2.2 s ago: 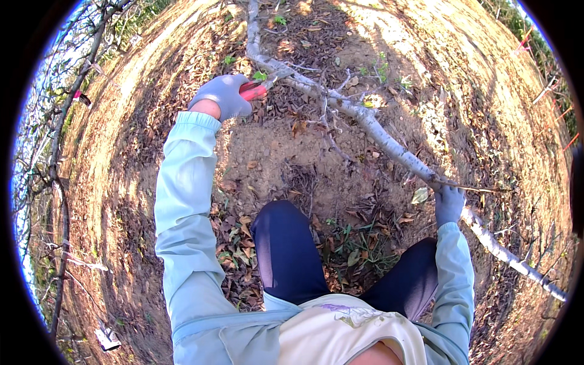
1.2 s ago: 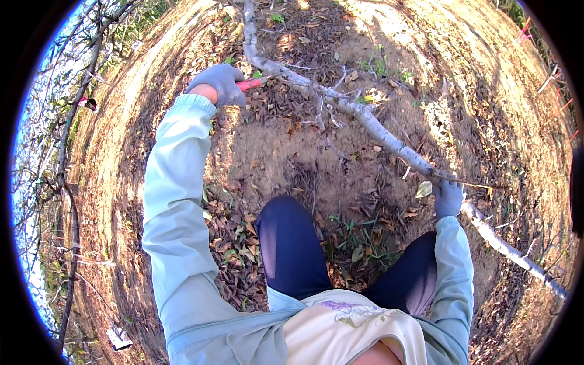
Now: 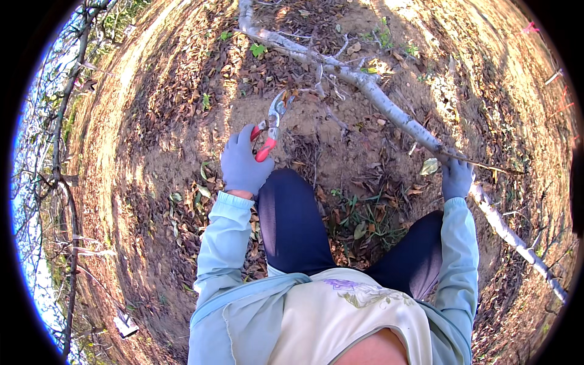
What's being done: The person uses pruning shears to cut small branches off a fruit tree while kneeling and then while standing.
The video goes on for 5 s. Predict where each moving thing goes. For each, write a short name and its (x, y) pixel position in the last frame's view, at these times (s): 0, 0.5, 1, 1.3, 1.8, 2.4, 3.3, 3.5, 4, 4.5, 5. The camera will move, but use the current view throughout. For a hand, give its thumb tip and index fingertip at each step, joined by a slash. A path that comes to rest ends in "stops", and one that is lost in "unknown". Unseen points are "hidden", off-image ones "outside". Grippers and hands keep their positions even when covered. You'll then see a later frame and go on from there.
red-handled pruning shears: (267, 135) (265, 126) (263, 119) (263, 116) (261, 117) (258, 136) (260, 120) (255, 123) (260, 125) (265, 122) (265, 121)
left hand: (267, 155)/(254, 128) (261, 149)/(250, 117) (255, 137)/(250, 113) (254, 136)/(249, 110) (248, 134)/(247, 113) (258, 161)/(244, 131) (259, 143)/(248, 118) (247, 142)/(237, 110) (249, 139)/(241, 109) (254, 135)/(247, 108) (253, 140)/(248, 114)

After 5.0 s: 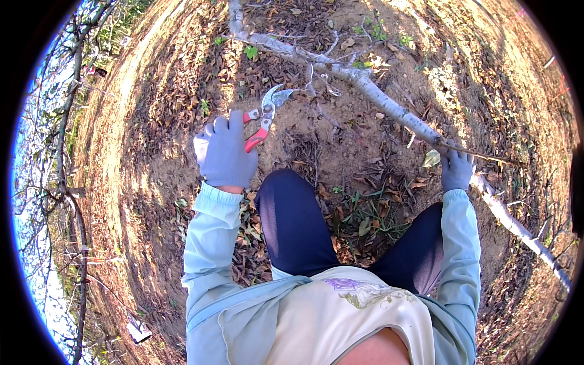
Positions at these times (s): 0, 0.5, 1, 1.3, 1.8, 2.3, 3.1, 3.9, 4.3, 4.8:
red-handled pruning shears: (258, 124) (237, 119) (247, 120) (249, 115) (254, 104) (241, 97) (248, 134) (246, 139) (268, 139) (262, 140)
left hand: (248, 144)/(241, 118) (242, 144)/(224, 115) (246, 147)/(235, 118) (244, 142)/(238, 113) (240, 125)/(241, 102) (237, 120)/(231, 99) (250, 157)/(245, 131) (247, 156)/(237, 131) (267, 165)/(256, 131) (265, 164)/(256, 132)

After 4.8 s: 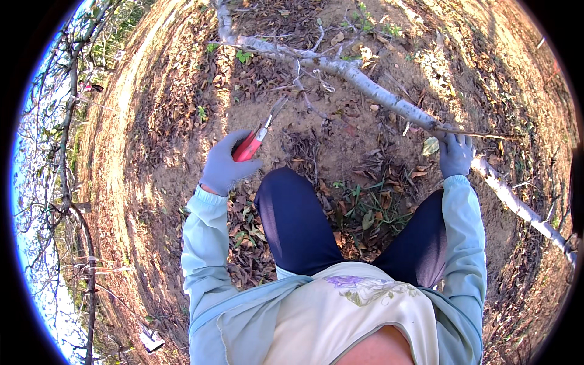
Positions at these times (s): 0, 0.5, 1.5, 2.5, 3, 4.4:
red-handled pruning shears: (255, 140) (264, 124) (251, 98) (279, 78) (275, 85) (265, 91)
left hand: (260, 163)/(249, 133) (266, 145)/(258, 118) (227, 112)/(239, 81) (264, 75)/(272, 60) (251, 84)/(262, 66) (241, 103)/(238, 85)

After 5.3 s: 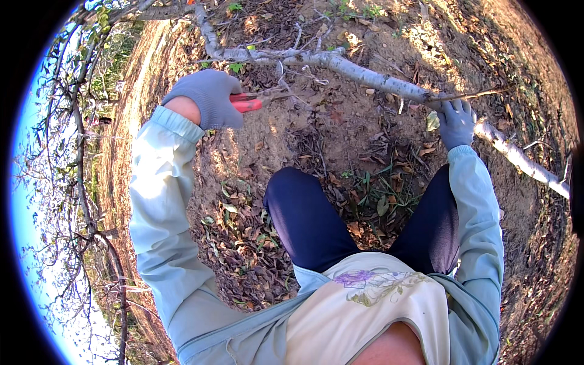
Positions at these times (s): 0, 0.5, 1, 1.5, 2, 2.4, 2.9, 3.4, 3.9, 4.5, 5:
red-handled pruning shears: (252, 101) (253, 99) (252, 100) (250, 80) (290, 153) (296, 147) (301, 140) (302, 132) (300, 131) (323, 180) (311, 177)
left hand: (235, 119)/(231, 100) (237, 119)/(234, 100) (235, 118)/(230, 101) (250, 109)/(244, 85) (305, 169)/(288, 153) (313, 159)/(289, 149) (318, 150)/(293, 142) (319, 141)/(295, 133) (316, 138)/(296, 132) (338, 199)/(324, 172) (321, 196)/(322, 174)

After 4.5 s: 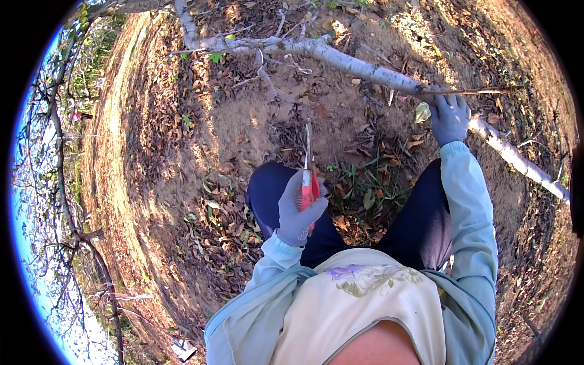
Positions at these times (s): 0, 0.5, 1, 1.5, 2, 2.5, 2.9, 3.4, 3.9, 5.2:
red-handled pruning shears: (308, 177) (295, 174) (297, 165) (296, 161) (301, 165) (298, 158) (300, 161) (299, 168) (296, 168) (275, 149)
left hand: (325, 198)/(309, 169) (306, 195)/(307, 170) (308, 186)/(302, 165) (306, 180)/(303, 160) (309, 183)/(309, 162) (307, 177)/(305, 158) (308, 178)/(308, 159) (311, 187)/(307, 166) (311, 187)/(300, 161) (288, 166)/(261, 152)

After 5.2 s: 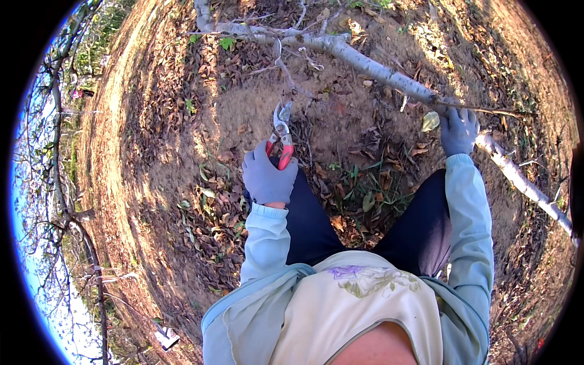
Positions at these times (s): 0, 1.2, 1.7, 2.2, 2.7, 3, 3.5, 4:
red-handled pruning shears: (281, 142) (293, 137) (292, 128) (307, 137) (331, 153) (332, 149) (332, 143) (335, 142)
left hand: (293, 161)/(267, 143) (303, 155)/(278, 137) (301, 146)/(277, 129) (318, 154)/(296, 139) (341, 170)/(338, 152) (341, 168)/(339, 147) (340, 164)/(340, 142) (339, 163)/(342, 139)

